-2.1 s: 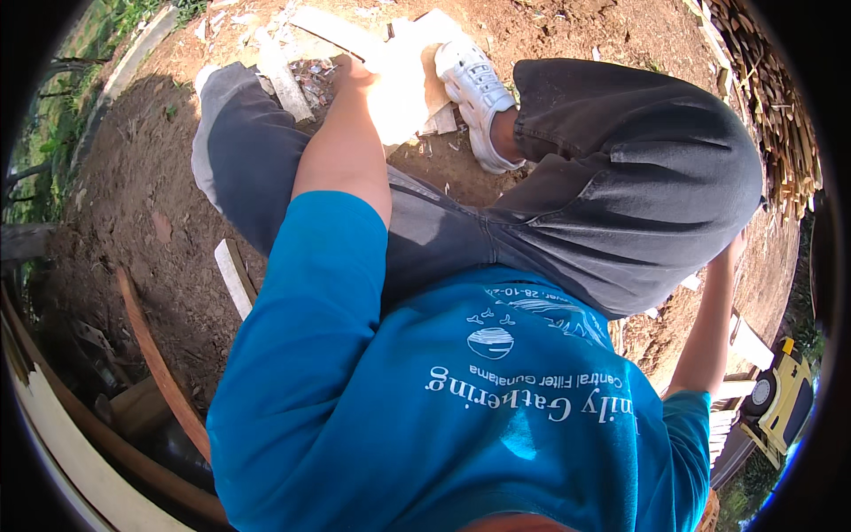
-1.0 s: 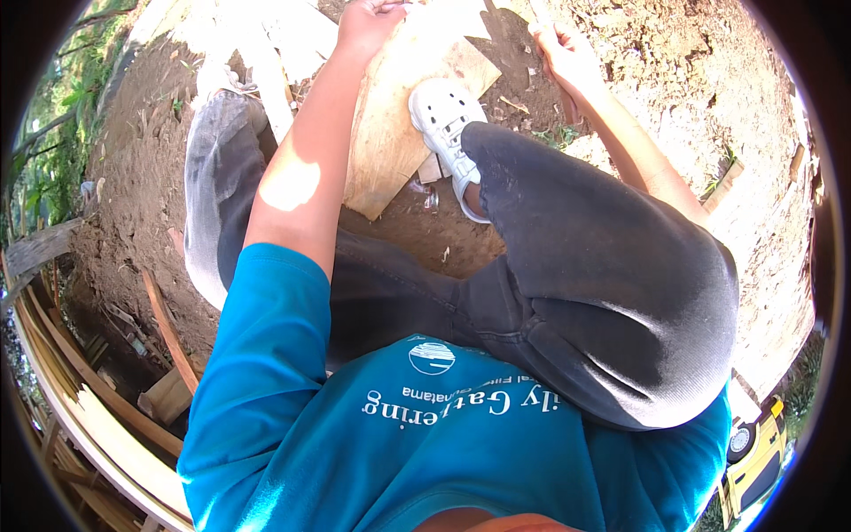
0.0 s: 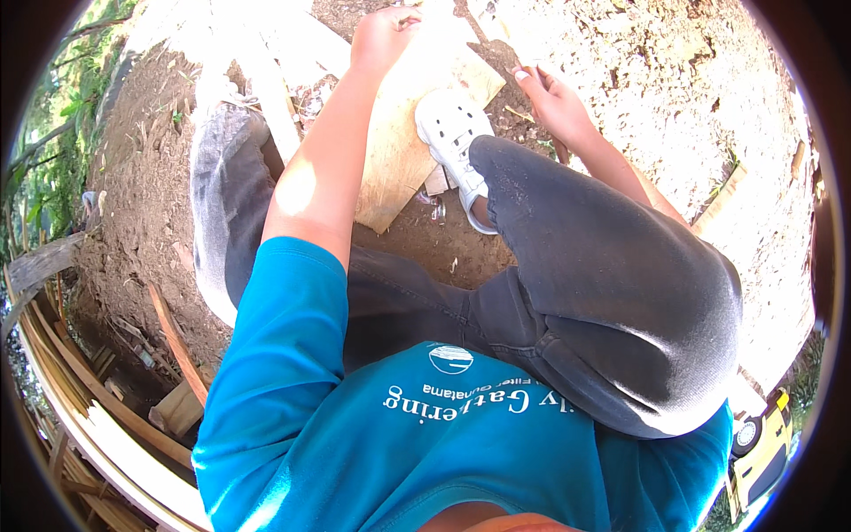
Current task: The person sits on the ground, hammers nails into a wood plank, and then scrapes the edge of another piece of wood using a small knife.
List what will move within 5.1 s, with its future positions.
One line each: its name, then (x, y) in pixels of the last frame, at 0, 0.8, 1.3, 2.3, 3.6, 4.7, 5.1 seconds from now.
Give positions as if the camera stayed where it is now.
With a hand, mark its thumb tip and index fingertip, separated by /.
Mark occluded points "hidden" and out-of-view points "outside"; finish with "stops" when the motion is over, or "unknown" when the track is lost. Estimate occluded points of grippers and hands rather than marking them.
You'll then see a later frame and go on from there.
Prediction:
hammer with wooden handle: (516, 56) (497, 55) (503, 42) (503, 39) (485, 50) (495, 50) (496, 54)
left hand: (413, 25)/(418, 19) (412, 26)/(419, 18) (415, 28)/(417, 23) (418, 22)/(423, 15) (410, 94)/(364, 58) (413, 41)/(406, 18) (426, 24)/(419, 15)
right hand: (517, 74)/(521, 87) (503, 82)/(502, 77) (504, 72)/(498, 72) (495, 58)/(500, 77) (489, 63)/(492, 77) (500, 77)/(500, 78) (495, 73)/(498, 83)

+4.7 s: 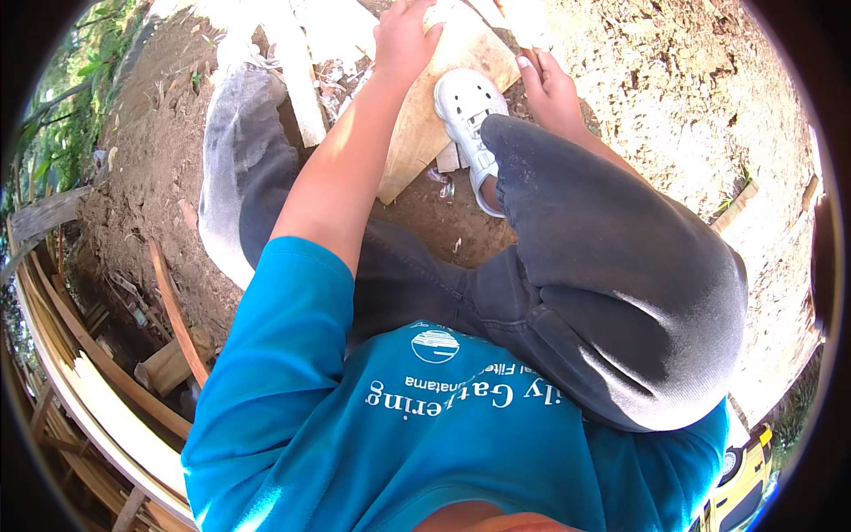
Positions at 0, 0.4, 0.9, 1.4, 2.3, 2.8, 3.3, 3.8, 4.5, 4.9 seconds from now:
left hand: (438, 21)/outside (452, 6)/outside (451, 5)/(449, 3) (447, 6)/(446, 4) (452, 2)/(452, 2) (449, 6)/(449, 7) (451, 3)/outside (452, 4)/(451, 2) (450, 6)/(449, 4) (445, 45)/outside
right hand: (521, 63)/(521, 66) (516, 59)/(519, 70) (512, 55)/(518, 74) (512, 44)/(518, 63) (519, 50)/(523, 64) stops

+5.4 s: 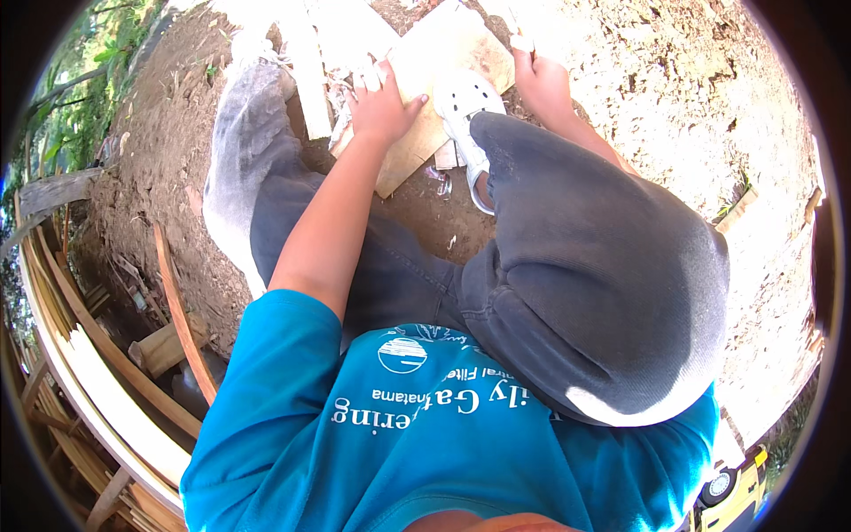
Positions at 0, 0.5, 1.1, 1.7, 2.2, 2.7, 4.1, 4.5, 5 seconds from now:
left hand: (424, 98)/(380, 61) (425, 98)/(382, 64) (426, 94)/(383, 59) (453, 11)/(452, 8) (455, 9)/(454, 6) stops
right hand: (514, 50)/(521, 74) (514, 49)/(519, 68) (518, 48)/(522, 66) (522, 62)/(523, 63) (512, 49)/(521, 69) (519, 46)/(522, 65) (516, 45)/(522, 56) (515, 47)/(522, 58) (517, 52)/(525, 67)

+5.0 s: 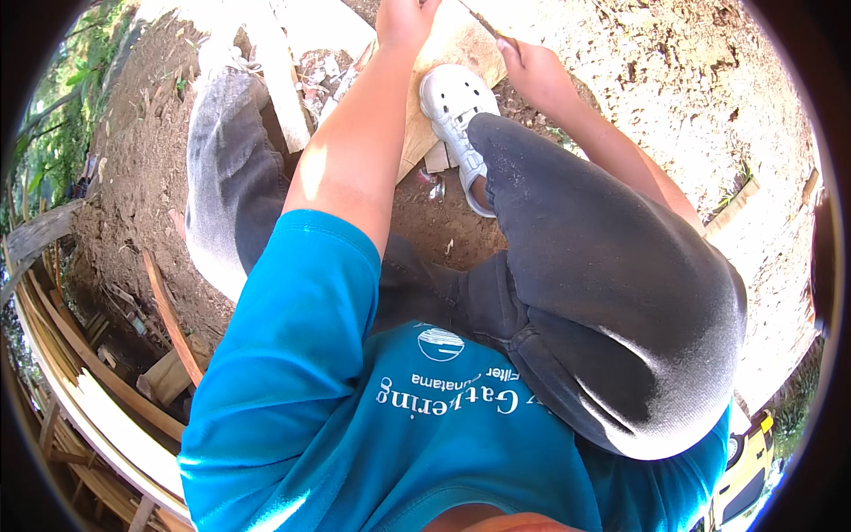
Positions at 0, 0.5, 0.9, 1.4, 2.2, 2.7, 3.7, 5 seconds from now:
hammer with wooden handle: (499, 29) (512, 31) (515, 19) (510, 27) (515, 28) (503, 30) (516, 19) (517, 25)
left hand: outside outside outside outside outside (422, 28)/(413, 6) (400, 92)/(373, 56) outside
right hand: (507, 43)/(515, 57) (507, 38)/(515, 55) (507, 33)/(512, 41) (502, 38)/(508, 56) (509, 40)/(519, 62) (500, 50)/(505, 55) (514, 38)/(520, 58) (509, 40)/(512, 39)

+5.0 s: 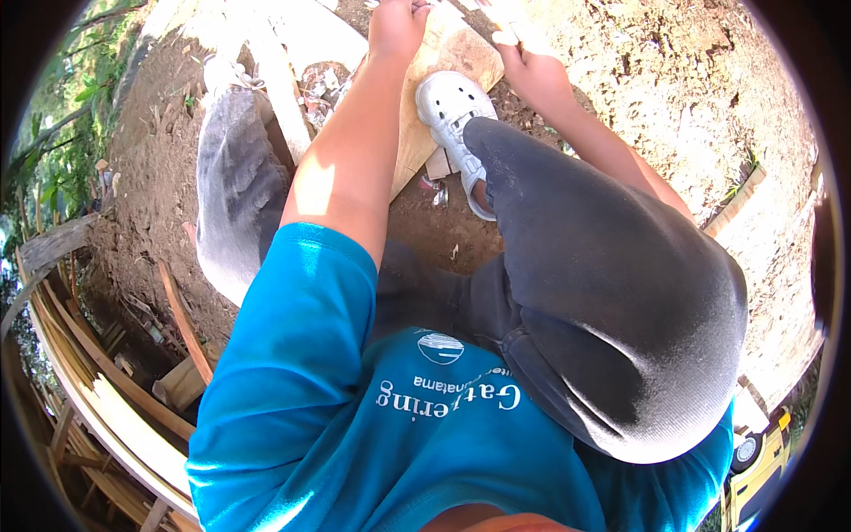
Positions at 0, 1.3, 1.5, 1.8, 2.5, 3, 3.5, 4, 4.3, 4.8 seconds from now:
hammer with wooden handle: (505, 27) (478, 32) (516, 21) (504, 27) (499, 24) (505, 23) (497, 25) (488, 37) (500, 27) (505, 27)
right hand: (498, 42)/(503, 41) (490, 45)/(496, 44) (494, 38)/(498, 37) (494, 43)/(497, 40) (496, 39)/(503, 40) (497, 37)/(505, 43) (498, 41)/(505, 45) (497, 45)/(504, 47) (496, 41)/(499, 51) (495, 42)/(510, 59)

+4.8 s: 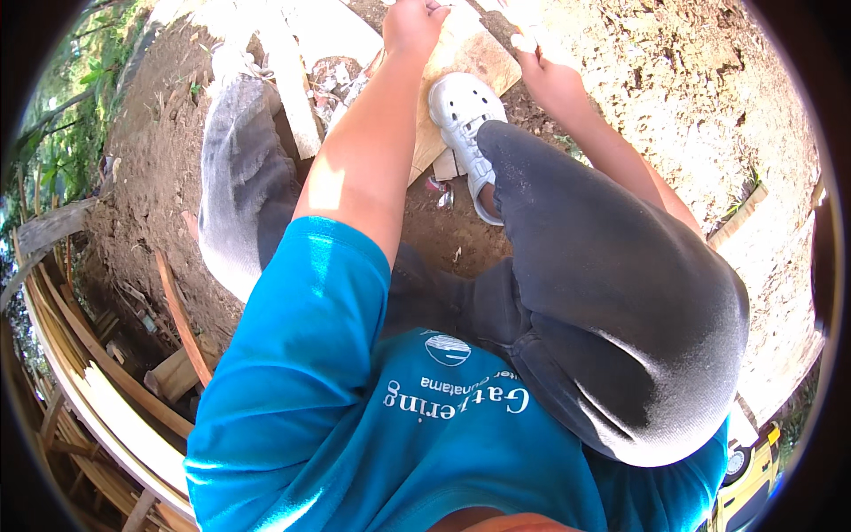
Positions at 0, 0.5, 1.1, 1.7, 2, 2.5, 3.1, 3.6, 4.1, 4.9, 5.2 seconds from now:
hammer with wooden handle: (521, 32) (513, 29) (543, 38) (551, 10) (505, 3) (705, 20) hidden (797, 362) (520, 71) (433, 45) (434, 45)
wide wooden plank: (424, 101) (424, 101) (411, 96) (385, 92) (374, 99) (382, 115) (383, 112) (412, 108) (420, 130) stops
small plastic packet of nails: hidden (361, 85) (358, 78) (330, 68) (318, 74) (371, 88) (353, 136) (358, 102) hidden hidden hidden
left hand: (446, 6)/(432, 9) (372, 92)/(335, 68) (360, 78)/(335, 80) (327, 67)/(313, 81) (324, 77)/(300, 89) (376, 117)/(348, 96) (364, 138)/(351, 130) (373, 110)/(367, 96) (394, 52)/(369, 32) (397, 16)/(402, 13) (393, 12)/(407, 13)
right hand: (511, 46)/(524, 65) (514, 59)/(513, 57) (549, 69)/(543, 71) (551, 36)/(542, 39) (519, 21)/(507, 20) (716, 40)/(690, 18) unknown

